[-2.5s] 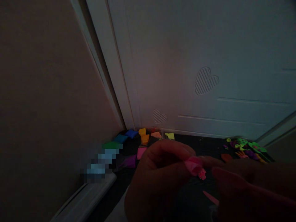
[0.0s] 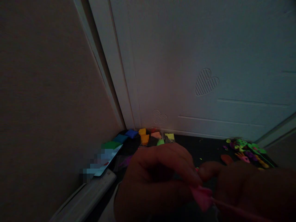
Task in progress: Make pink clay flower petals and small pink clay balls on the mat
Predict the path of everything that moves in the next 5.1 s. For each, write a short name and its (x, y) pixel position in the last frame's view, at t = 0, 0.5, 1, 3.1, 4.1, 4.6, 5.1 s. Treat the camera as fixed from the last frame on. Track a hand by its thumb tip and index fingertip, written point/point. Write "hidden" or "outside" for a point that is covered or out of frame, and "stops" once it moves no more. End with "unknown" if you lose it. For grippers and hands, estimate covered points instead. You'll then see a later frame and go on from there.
pink clay flower bud: (202, 197) (202, 197) (196, 192) (194, 170) (190, 162) (190, 161) (189, 160)
pink plastic sculpting knife: hidden hidden hidden (239, 195) (243, 194) (232, 187) (226, 189)
left hand: (198, 194)/(202, 191) (197, 196)/(199, 190) (194, 193)/(193, 187) (189, 172)/(185, 166) (190, 165)/(184, 162) (185, 166)/(181, 158) (185, 165)/(180, 158)

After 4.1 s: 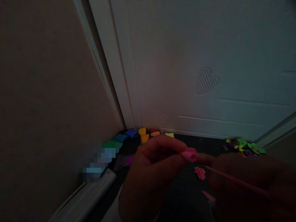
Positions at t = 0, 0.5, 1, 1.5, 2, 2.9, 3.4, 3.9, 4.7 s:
pink clay flower bud: (190, 155) (189, 154) (188, 153) (191, 153) (190, 153) (187, 151) (189, 150) (190, 152) (184, 148)
pink plastic sculpting knife: (243, 183) (232, 178) (226, 179) (233, 174) (233, 177) (237, 175) (234, 175) (233, 175) (226, 179)
left hand: (189, 157)/(184, 154) (185, 159)/(181, 151) (184, 158)/(180, 151) (186, 158)/(183, 153) (190, 159)/(187, 153) (182, 154)/(177, 146) (181, 155)/(178, 147) (182, 157)/(178, 148) (181, 154)/(175, 152)

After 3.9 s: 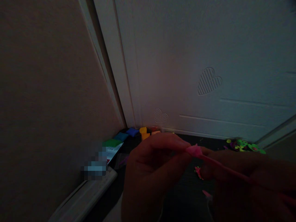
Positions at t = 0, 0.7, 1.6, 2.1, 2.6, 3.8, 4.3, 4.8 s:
pink clay flower bud: (195, 151) (191, 148) (188, 147) (191, 145) (192, 146) (193, 148) (187, 144) (182, 141)
pink plastic sculpting knife: (238, 175) (230, 179) (232, 176) (230, 179) (231, 177) hidden (232, 177) hidden
left hand: (187, 157)/(184, 147) (187, 153)/(181, 151) (182, 151)/(179, 144) (185, 153)/(181, 146) (187, 154)/(182, 150) (187, 156)/(179, 152) unknown
right hand: (216, 181)/(201, 182) (196, 196)/(199, 211) (220, 191)/(205, 203) (218, 187)/(203, 206) (211, 194)/(201, 209) unknown

